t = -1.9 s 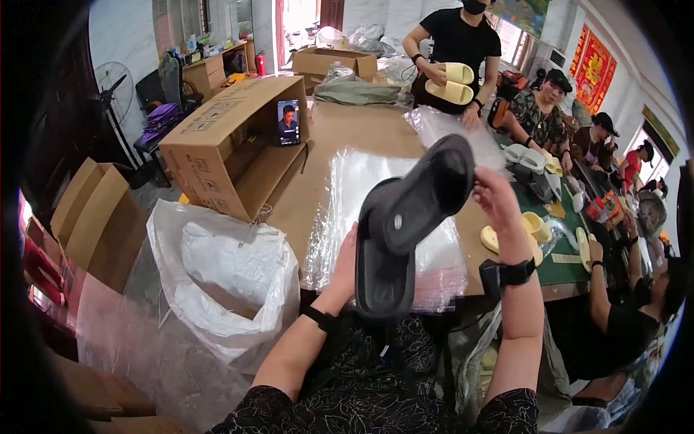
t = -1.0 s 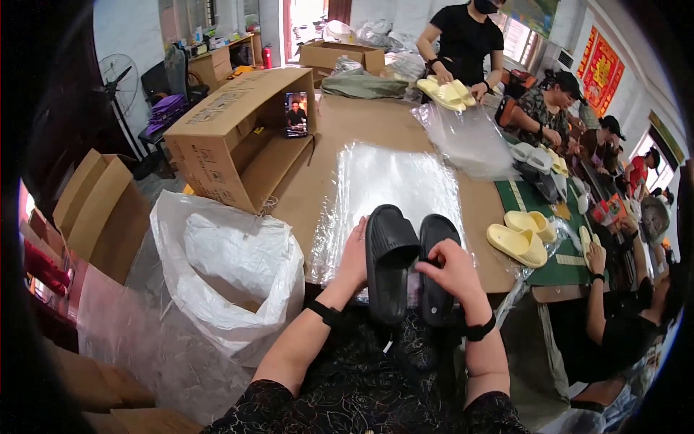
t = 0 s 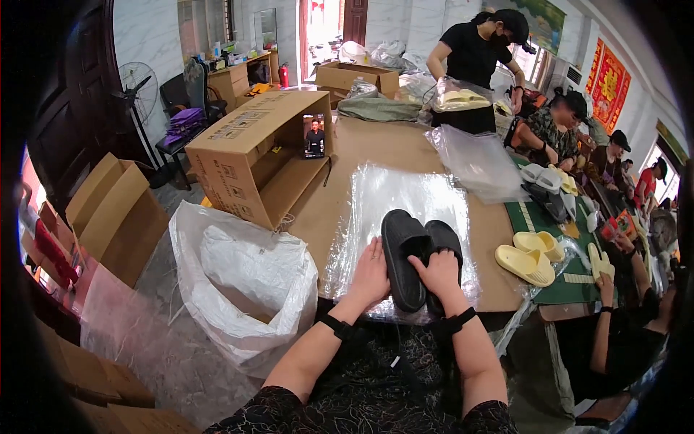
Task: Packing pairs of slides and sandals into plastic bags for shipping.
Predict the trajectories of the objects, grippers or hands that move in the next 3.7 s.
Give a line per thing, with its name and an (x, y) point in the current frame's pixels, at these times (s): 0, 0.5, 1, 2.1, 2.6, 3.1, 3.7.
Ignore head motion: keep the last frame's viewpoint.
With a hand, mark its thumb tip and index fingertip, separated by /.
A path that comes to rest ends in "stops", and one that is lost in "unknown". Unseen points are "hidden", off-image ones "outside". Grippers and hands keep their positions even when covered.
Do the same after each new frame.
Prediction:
pair of black slides: (418, 255) (419, 253) (453, 274) (493, 305) (458, 306) (435, 320) (422, 256)
clear plastic bag: hidden hidden (409, 243) (409, 243) (412, 245) (415, 246) (432, 251)
left hand: (390, 270)/(382, 243) (390, 274)/(383, 244) (396, 282)/(383, 246) (400, 295)/(407, 277) (397, 265)/(403, 265) (406, 265)/(413, 265) (437, 297)/(451, 286)
right hand: (413, 258)/(434, 261) (422, 251)/(434, 254) (462, 278)/(468, 289) (499, 316)/(497, 308) (462, 336)/(474, 331) (443, 330)/(454, 334) (420, 283)/(426, 282)

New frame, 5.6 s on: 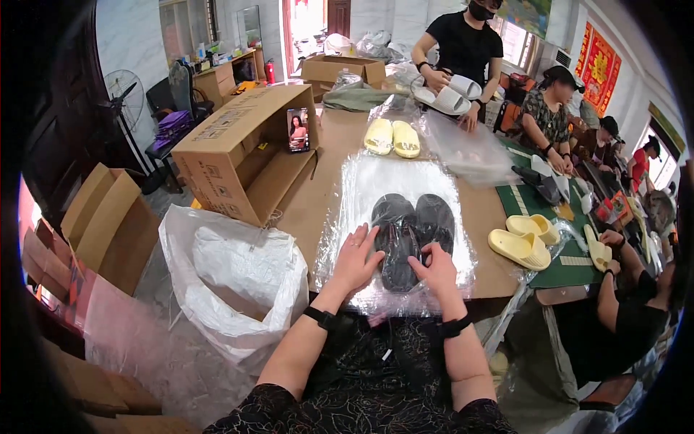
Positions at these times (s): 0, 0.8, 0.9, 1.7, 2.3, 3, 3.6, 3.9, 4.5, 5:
pair of black slides: (410, 233) (408, 231) (407, 230) (406, 230) (406, 231) (408, 232) (416, 239) (421, 253) hidden hidden
clear plastic bag: (403, 239) (402, 238) (403, 238) (403, 238) (403, 238) (405, 238) (414, 246) (421, 264) (544, 352) hidden
right hand: (412, 260)/(426, 254) (405, 233)/(425, 235) (404, 229)/(423, 234) (408, 228)/(419, 235) (407, 229)/(420, 235) (411, 228)/(420, 234) (419, 238)/(429, 242) (428, 251)/(436, 257) (537, 335)/(531, 332) (533, 292)/(537, 289)

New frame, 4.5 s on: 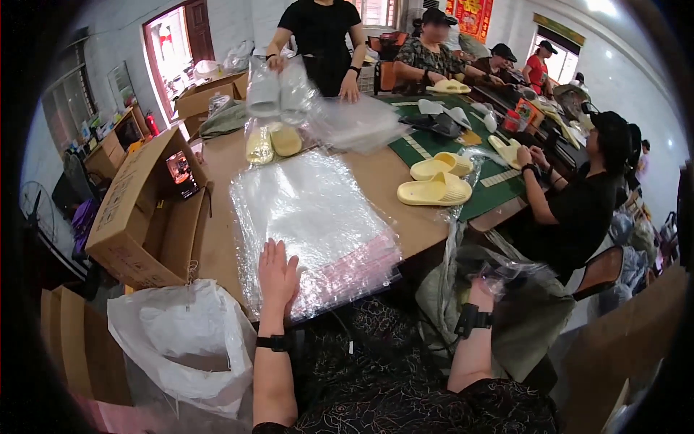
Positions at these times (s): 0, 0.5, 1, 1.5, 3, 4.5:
pair of yellow slides: (437, 182) (437, 182) (441, 174) (352, 175) (342, 216) (375, 229)
right hand: (492, 262)/(485, 262) (467, 226)/(470, 221) (450, 186)/(458, 178) (394, 150)/(382, 129) (340, 206)/(356, 209) (382, 230)/(390, 235)

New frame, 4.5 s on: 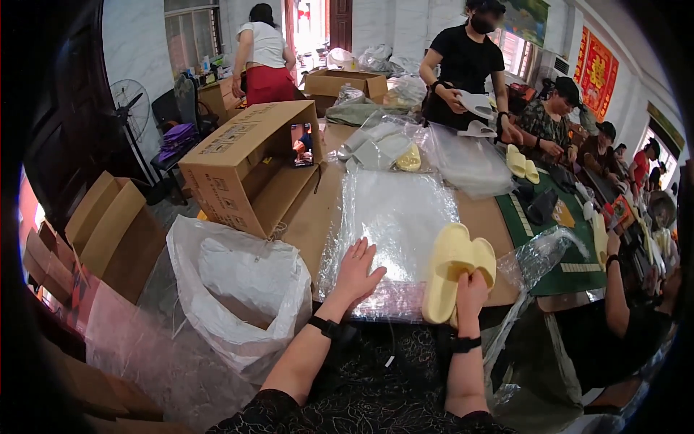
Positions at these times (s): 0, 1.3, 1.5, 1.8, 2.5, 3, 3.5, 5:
pair of yellow slides: (458, 269) (476, 306) (477, 306) (479, 306) (427, 287) (425, 252) stops
clear plastic bag: (393, 239) (397, 244) (397, 246) (399, 246) (414, 253) (420, 262) (416, 263) (414, 259)
right hand: (463, 272)/(466, 280) (486, 308)/(483, 305) (486, 309)/(483, 304) (486, 311)/(484, 305) (428, 288)/(437, 289) (412, 290)/(425, 265) (437, 254)/(443, 255) (420, 252)/(433, 254)

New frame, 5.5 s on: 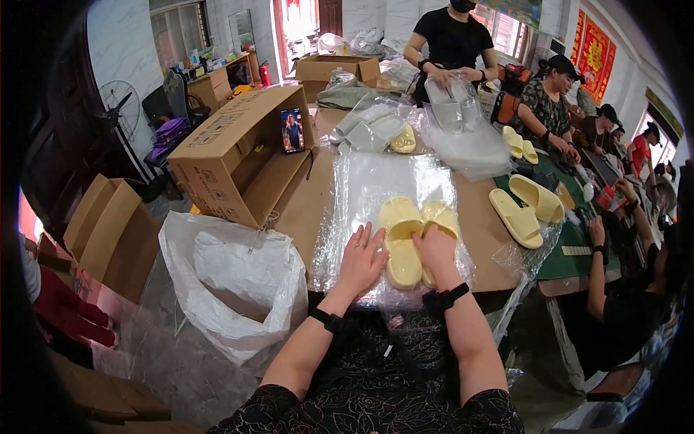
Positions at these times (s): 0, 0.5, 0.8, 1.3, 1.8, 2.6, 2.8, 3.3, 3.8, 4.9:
pair of yellow slides: (416, 237) (417, 236) (420, 253) (550, 300) (520, 346) hidden hidden hidden hidden hidden
yellow slide: (515, 218) (515, 218) (515, 218) (515, 218) (515, 218) (515, 218) (506, 190) (394, 182) (382, 237) (391, 225)
yellow slide: (537, 199) (537, 199) (537, 199) (537, 199) (537, 199) (537, 199) (534, 197) (448, 196) (431, 225) (444, 239)
clear plastic bag: (412, 244) (413, 244) (420, 266) (536, 306) (515, 344) hidden hidden hidden hidden hidden
right hand: (414, 234)/(430, 236) (418, 231)/(427, 236) (424, 251)/(433, 258) (495, 291)/(491, 285) (531, 328)/(524, 328) (530, 222)/(530, 222) (539, 211)/(537, 211) (496, 170)/(485, 165) (461, 187)/(454, 184) (462, 202)/(461, 201)

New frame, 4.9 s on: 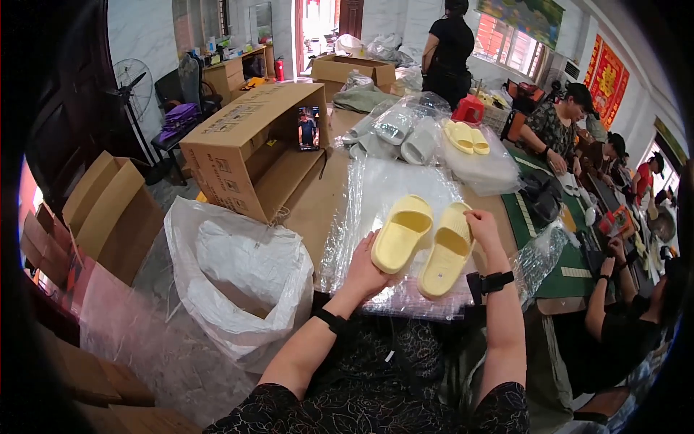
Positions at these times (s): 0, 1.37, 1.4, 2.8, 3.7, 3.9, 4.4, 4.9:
left hand: (397, 266)/(392, 238) (401, 275)/(383, 242) (400, 274)/(382, 242) (399, 275)/(389, 241) (397, 276)/(383, 238) (396, 271)/(386, 239) (395, 271)/(380, 237) (391, 267)/(377, 235)
right hand: (466, 215)/(466, 214) (431, 318)/(429, 314) (433, 323)/(431, 319) (445, 317)/(446, 308) (445, 274)/(447, 268) (432, 253)/(443, 254) (409, 236)/(426, 241) (416, 235)/(425, 245)

